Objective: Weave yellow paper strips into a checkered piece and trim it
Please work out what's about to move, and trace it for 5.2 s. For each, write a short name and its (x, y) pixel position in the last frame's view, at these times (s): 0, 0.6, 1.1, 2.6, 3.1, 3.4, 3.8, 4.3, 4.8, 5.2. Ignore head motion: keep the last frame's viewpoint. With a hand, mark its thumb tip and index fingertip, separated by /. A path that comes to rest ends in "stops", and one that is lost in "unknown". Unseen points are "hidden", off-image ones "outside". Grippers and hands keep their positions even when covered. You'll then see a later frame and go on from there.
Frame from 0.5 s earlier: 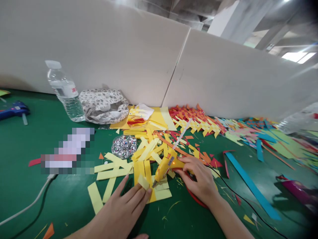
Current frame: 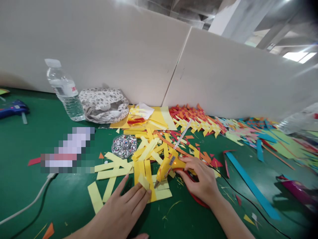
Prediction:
yellow hot glue gun: (170, 163) (168, 163) (172, 161) (178, 155) stops
woven yellow checkered paper piece: (149, 183) (149, 183) (149, 184) (150, 183) (149, 184) (149, 184) (149, 184) (148, 190) stops
left hand: (148, 237)/(153, 196) (149, 236)/(153, 196) (148, 235)/(153, 195) (150, 237)/(154, 195) (148, 235)/(154, 194) (147, 236)/(153, 195) (148, 235)/(153, 196) (139, 214)/(140, 205) (133, 203)/(140, 199) (134, 184)/(141, 172)
right hand: (180, 170)/(185, 173) (180, 170)/(183, 172) (181, 168)/(185, 170) (183, 178)/(178, 176) (167, 206)/(154, 191) (169, 207)/(155, 190) (167, 207)/(156, 200) (164, 213)/(156, 208) (151, 220)/(142, 205) (151, 219)/(142, 205)

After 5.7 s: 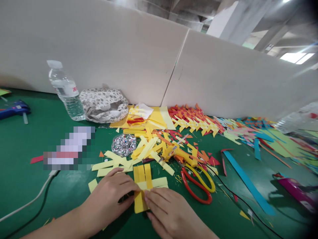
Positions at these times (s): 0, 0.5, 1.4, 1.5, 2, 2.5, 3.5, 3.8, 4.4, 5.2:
yellow hot glue gun: (175, 152) (174, 153) (155, 157) (155, 157) (155, 157) (157, 156) (157, 158) (159, 156) (170, 152) (171, 153)
left hand: (132, 190)/(140, 194) (134, 208)/(143, 200) (133, 203)/(139, 197) (132, 203)/(139, 198) (134, 203)/(140, 197) (134, 202)/(139, 197) (134, 201)/(140, 197) (133, 199)/(140, 195) (133, 203)/(138, 199) (132, 199)/(136, 197)
right hand: (149, 215)/(141, 202) (178, 159)/(183, 149) (166, 163)/(163, 155) (165, 163)/(162, 157) (167, 163)/(162, 157) (168, 163)/(164, 156) (169, 164)/(163, 157) (166, 163)/(165, 154) (176, 160)/(177, 151) (175, 167)/(165, 165)

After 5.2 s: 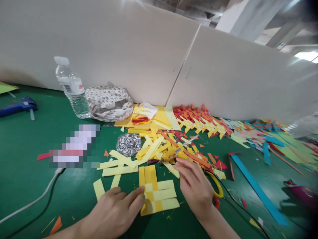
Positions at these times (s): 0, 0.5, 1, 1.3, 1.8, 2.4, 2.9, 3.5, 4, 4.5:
woven yellow checkered paper piece: (154, 193) (153, 193) (151, 191) (151, 192) (150, 190) (149, 193) (156, 181) (246, 154) (162, 167) (156, 175)
left hand: (138, 202)/(141, 200) (136, 202)/(142, 198) (138, 199)/(144, 192) (137, 198)/(143, 193) (131, 196)/(145, 192) (134, 197)/(151, 191) (140, 183)/(141, 185) (130, 174)/(141, 176) (133, 180)/(138, 181) (139, 192)/(146, 191)
right hand: (183, 171)/(173, 168) (173, 181)/(164, 171) (156, 205)/(147, 193) (154, 207)/(147, 195) (154, 205)/(148, 195) (152, 213)/(147, 201) (170, 181)/(168, 180) (257, 155)/(258, 155) (175, 165)/(175, 152) (163, 170)/(162, 160)

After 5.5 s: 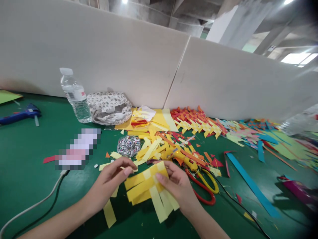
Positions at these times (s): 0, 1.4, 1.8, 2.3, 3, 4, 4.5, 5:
left hand: (131, 167)/(134, 170) (144, 181)/(139, 171) (142, 186)/(141, 166) (139, 198)/(155, 198) (137, 202)/(148, 198) (140, 201)/(149, 199) (140, 199)/(148, 200) (140, 199)/(150, 195)
right hand: (157, 174)/(155, 165) (158, 171)/(161, 162) (165, 172)/(167, 162) (162, 182)/(160, 177) (153, 218)/(146, 205) (157, 190)/(149, 186) (161, 193)/(155, 191) (164, 189)/(158, 188)

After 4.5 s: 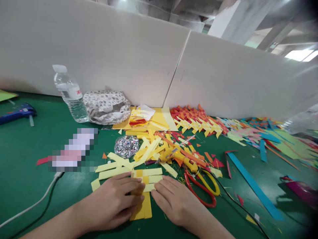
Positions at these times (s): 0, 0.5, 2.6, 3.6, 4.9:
yellow hot glue gun: (175, 155) (175, 155) (175, 155) (170, 161) (168, 165)
left hand: (137, 203)/(146, 204) (137, 202)/(148, 198) (140, 201)/(143, 196) (139, 199)/(144, 196) (140, 199)/(141, 199)
right hand: (159, 196)/(153, 193) (163, 192)/(156, 191) (169, 221)/(161, 224) (177, 168)/(180, 158) (180, 169)/(180, 166)

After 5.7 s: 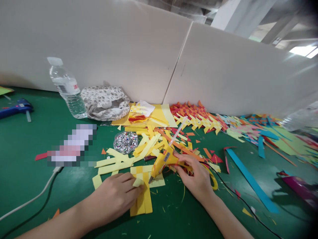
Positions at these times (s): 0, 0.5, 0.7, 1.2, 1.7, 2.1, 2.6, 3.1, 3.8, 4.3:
yellow hot glue gun: (165, 159) (165, 160) (169, 156) (183, 148) (180, 150) stops
left hand: (138, 193)/(144, 190) (138, 193)/(144, 190) (138, 193)/(145, 189) (139, 190)/(147, 185) (137, 192)/(137, 195) (137, 194)/(150, 188) (137, 195)/(145, 188) (137, 194)/(142, 189) (137, 195)/(143, 190) (137, 195)/(145, 187)
right hand: (178, 165)/(179, 161) (175, 166)/(178, 160) (176, 165)/(181, 158) (185, 156)/(194, 150) (183, 158)/(188, 152) (181, 157)/(186, 140) (175, 169)/(170, 165) (158, 184)/(150, 184) (167, 179)/(166, 181) (179, 164)/(181, 163)

